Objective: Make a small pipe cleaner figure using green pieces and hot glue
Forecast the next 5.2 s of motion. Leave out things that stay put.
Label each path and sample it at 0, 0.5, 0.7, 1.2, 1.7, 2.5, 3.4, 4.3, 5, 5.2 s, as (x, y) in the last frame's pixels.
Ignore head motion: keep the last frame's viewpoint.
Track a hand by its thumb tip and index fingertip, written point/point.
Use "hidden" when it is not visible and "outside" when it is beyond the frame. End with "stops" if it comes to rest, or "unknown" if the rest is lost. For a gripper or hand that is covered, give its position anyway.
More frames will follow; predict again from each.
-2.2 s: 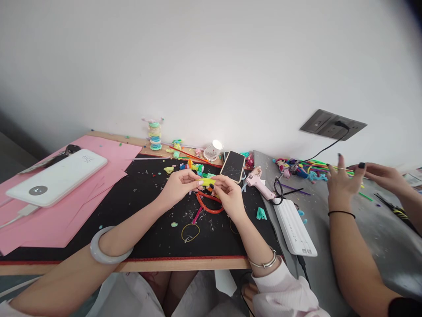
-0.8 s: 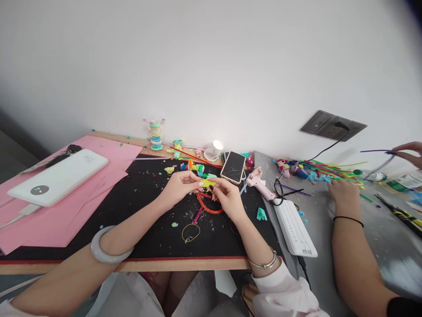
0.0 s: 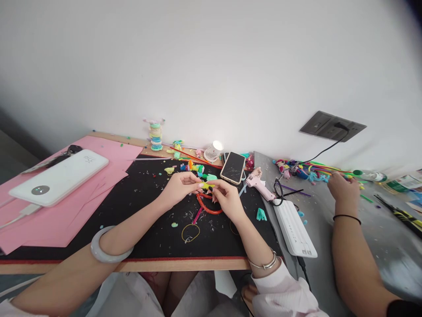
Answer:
yellow folded pipe cleaner piece: (206, 186) (207, 186) (207, 186) (206, 185) (206, 185) (207, 185) (207, 184) (207, 184) (200, 172) (193, 165)
left hand: (205, 185)/(201, 184) (205, 185)/(201, 184) (205, 185)/(201, 185) (206, 185)/(201, 185) (205, 185)/(201, 184) (205, 185)/(201, 185) (205, 185)/(203, 182) (203, 182)/(201, 182) (196, 172)/(193, 169) (188, 166)/(185, 163)
right hand: (213, 189)/(206, 185) (213, 189)/(207, 185) (214, 189)/(207, 185) (215, 189)/(209, 184) (214, 190)/(209, 185) (214, 189)/(211, 185) (214, 188)/(212, 184) (214, 187)/(213, 183) (223, 179)/(223, 177) (231, 177)/(229, 177)

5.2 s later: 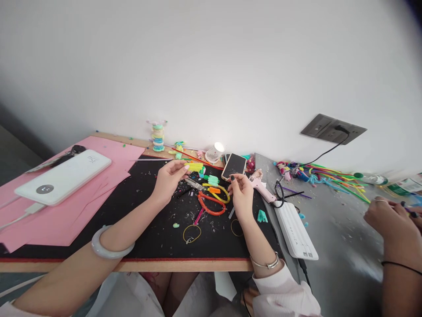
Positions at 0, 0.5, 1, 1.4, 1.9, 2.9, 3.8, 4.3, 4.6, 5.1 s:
yellow folded pipe cleaner piece: (195, 166) (180, 163) (191, 174) (196, 177) (202, 184) (200, 186) (200, 185) (197, 185) stops
green folded pipe cleaner piece: (213, 180) (213, 180) (213, 181) (210, 179) (208, 178) (202, 181) (211, 175) (202, 183) stops
left hand: (191, 167)/(187, 164) (175, 160)/(174, 158) (189, 169)/(189, 168) (195, 172)/(194, 171) (201, 181)/(200, 180) (202, 187)/(202, 179) (198, 180)/(195, 179) (203, 181)/(201, 178) (201, 179)/(196, 182) (201, 180)/(199, 180)
right hand: (232, 178)/(231, 178) (222, 186)/(218, 180) (215, 184)/(212, 175) (216, 181)/(212, 176) (217, 179)/(211, 176) (211, 183)/(206, 182) (213, 181)/(214, 174) (206, 188)/(205, 185) (209, 185)/(207, 182) (211, 183)/(205, 180)

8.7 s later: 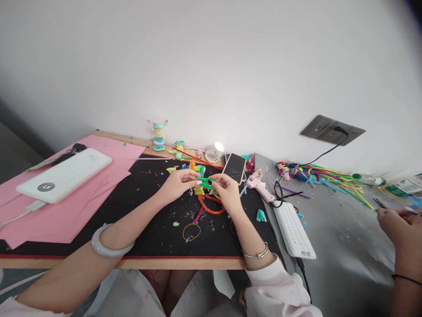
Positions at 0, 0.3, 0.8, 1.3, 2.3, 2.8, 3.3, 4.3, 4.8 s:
left hand: (204, 183)/(201, 178) (201, 180)/(199, 178) (203, 181)/(201, 177) (202, 179)/(200, 180) (203, 182)/(201, 183) (202, 177)/(198, 181) (204, 185)/(200, 190) (201, 181)/(203, 183) (202, 182)/(201, 184)

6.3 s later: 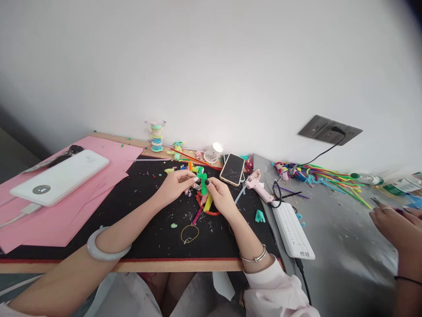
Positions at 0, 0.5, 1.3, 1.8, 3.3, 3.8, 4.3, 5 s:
green folded pipe cleaner piece: (202, 181) (198, 173) (204, 183) (203, 183) (206, 188) (210, 184) (211, 184) (210, 189)
left hand: (199, 179)/(197, 180) (191, 169)/(190, 172) (203, 187)/(197, 190) (201, 181)/(199, 179) (206, 199)/(204, 205) (203, 188)/(201, 194) (198, 185)/(205, 185) (196, 188)/(203, 190)
right hand: (207, 182)/(203, 188) (205, 186)/(203, 187) (208, 182)/(207, 186) (206, 183)/(208, 187) (205, 186)/(206, 189) (211, 179)/(213, 182) (212, 180)/(214, 180) (210, 184)/(213, 185)

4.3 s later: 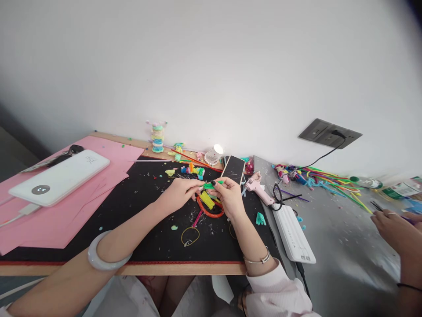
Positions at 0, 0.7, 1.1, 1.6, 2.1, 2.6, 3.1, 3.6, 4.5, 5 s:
green folded pipe cleaner piece: (212, 186) (211, 191) (203, 182) (203, 188) (202, 196) (206, 189) (205, 183) (204, 190) (205, 194) (207, 185)
left hand: (199, 187)/(206, 187) (197, 190)/(204, 192) (202, 180)/(201, 181) (202, 185)/(193, 192) (202, 207)/(192, 211) (205, 193)/(201, 196) (205, 187)/(201, 181) (201, 184)/(205, 182) (202, 187)/(202, 189) (207, 189)/(206, 186)
right hand: (213, 183)/(215, 182) (211, 186)/(214, 187) (212, 184)/(213, 183) (208, 186)/(209, 188) (203, 196)/(204, 194) (209, 184)/(210, 186) (210, 182)/(212, 184) (210, 183)/(209, 185) (209, 184)/(208, 188) (212, 181)/(212, 183)

